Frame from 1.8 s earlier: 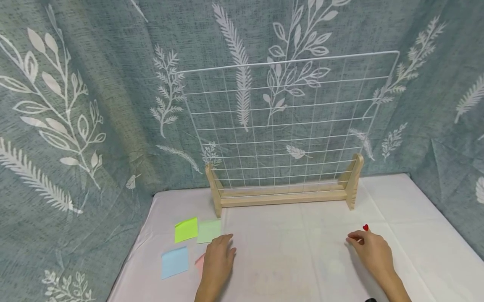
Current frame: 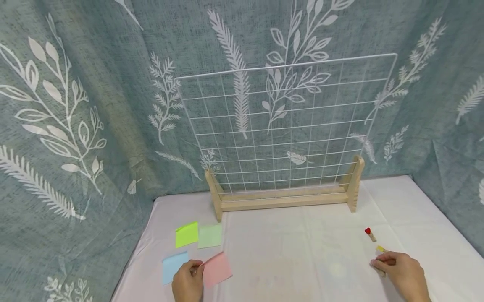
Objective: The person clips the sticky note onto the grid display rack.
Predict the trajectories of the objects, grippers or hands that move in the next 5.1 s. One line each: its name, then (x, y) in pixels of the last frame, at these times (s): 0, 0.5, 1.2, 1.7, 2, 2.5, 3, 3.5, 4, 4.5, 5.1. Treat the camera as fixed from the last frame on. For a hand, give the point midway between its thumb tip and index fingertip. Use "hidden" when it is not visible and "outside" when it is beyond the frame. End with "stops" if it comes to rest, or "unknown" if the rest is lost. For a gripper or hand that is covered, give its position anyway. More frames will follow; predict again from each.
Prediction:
pink sticky note: (216, 269) (225, 263) (226, 255) (226, 247) (224, 241) (224, 231) (221, 229) (214, 212) (210, 200) (211, 187) (207, 180)
wooden clip with green heart: (379, 268) (370, 263) (348, 243) (332, 229) (331, 226) (326, 216) (319, 214) (314, 196) (302, 175) (297, 157) (292, 140)
left hand: (194, 260) (204, 252) (207, 238) (207, 230) (205, 222) (205, 211) (204, 206) (197, 191) (196, 179) (197, 167) (196, 158)
right hand: (359, 258) (353, 257) (332, 238) (318, 225) (316, 220) (310, 211) (304, 208) (298, 191) (288, 171) (283, 153) (279, 134)

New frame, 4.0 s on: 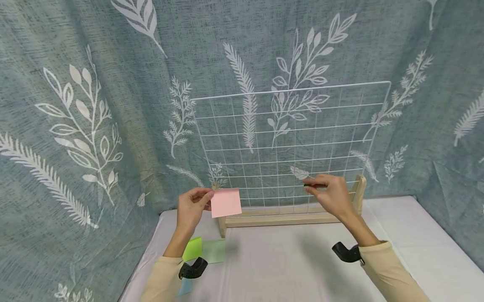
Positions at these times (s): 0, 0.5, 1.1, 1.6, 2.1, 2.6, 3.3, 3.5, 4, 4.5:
pink sticky note: (225, 203) (227, 191) (225, 183) (228, 173) (221, 159) (218, 150) (218, 137) (218, 132) (221, 121) (223, 114)
wooden clip with green heart: (307, 187) (302, 169) (297, 153) (293, 147) (283, 137) (269, 126) (251, 110) (242, 106) (226, 92) (222, 90)
left hand: (205, 190) (206, 179) (206, 170) (206, 163) (198, 150) (195, 140) (196, 128) (197, 122) (198, 109) (201, 104)
right hand: (293, 184) (288, 166) (284, 148) (280, 142) (271, 133) (257, 122) (239, 107) (231, 103) (215, 89) (211, 87)

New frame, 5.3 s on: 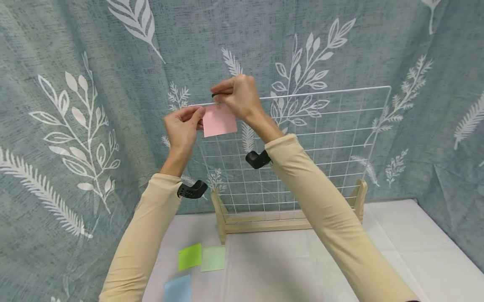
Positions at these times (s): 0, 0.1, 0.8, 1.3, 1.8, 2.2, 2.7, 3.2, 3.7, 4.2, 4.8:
left hand: (196, 108) (196, 108) (198, 118) (201, 132) (199, 152) (201, 166) (205, 188) (212, 208) (217, 229) (209, 245) (168, 264)
right hand: (204, 95) (204, 95) (213, 91) (226, 114) (245, 138) (249, 156) (268, 176) (279, 199) (290, 221) (312, 237) (354, 251)

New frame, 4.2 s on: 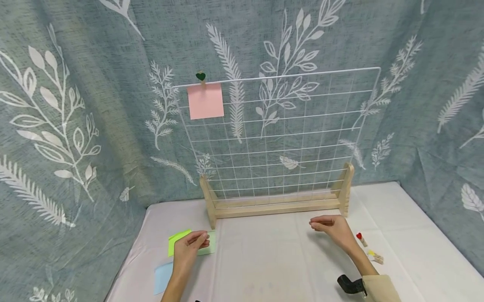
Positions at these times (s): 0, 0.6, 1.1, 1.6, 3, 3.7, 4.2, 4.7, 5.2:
blue sticky note: (163, 277) (163, 277) (163, 277) (170, 277) (183, 272) (197, 266) (209, 260) (219, 257) (229, 249)
wooden clip with pale pink heart: (376, 260) (376, 260) (376, 260) (374, 260) (365, 259) (353, 246) (347, 239) (337, 235) (324, 228)
left hand: (198, 230) (157, 249) (148, 266) (149, 266) (159, 264) (175, 256) (188, 250) (198, 245) (209, 236)
right hand: (299, 220) (339, 232) (355, 243) (359, 249) (348, 253) (337, 240) (332, 234) (322, 228) (310, 221)

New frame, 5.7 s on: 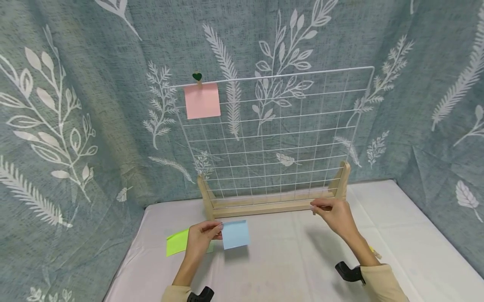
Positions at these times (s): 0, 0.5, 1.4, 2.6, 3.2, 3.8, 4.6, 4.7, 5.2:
blue sticky note: (235, 234) (242, 214) (248, 188) (253, 144) (251, 117) (249, 104) (249, 100) (247, 101) (248, 95)
wooden clip with pale pink heart: (313, 209) (304, 194) (297, 169) (284, 123) (274, 96) (253, 85) (247, 77) stops
left hand: (213, 222) (220, 201) (225, 178) (227, 133) (225, 105) (222, 95) (221, 92) stops
right hand: (300, 204) (291, 189) (284, 165) (273, 118) (262, 92) (243, 82) (236, 76) stops

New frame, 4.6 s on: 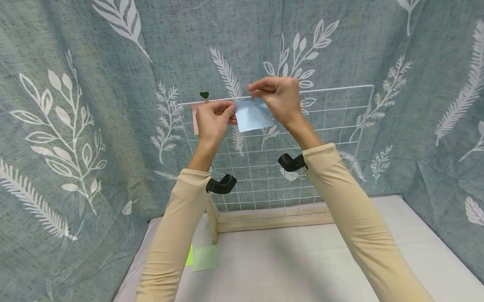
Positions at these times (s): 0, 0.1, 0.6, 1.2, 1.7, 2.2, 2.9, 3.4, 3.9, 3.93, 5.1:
left hand: (227, 107) (227, 106) (226, 104) (228, 103) (228, 101) (228, 99) (230, 116) (233, 130) (233, 146) (233, 147) (224, 187)
right hand: (242, 93) (242, 92) (240, 90) (243, 91) (243, 91) (239, 88) (246, 87) (258, 108) (258, 130) (258, 131) (267, 183)

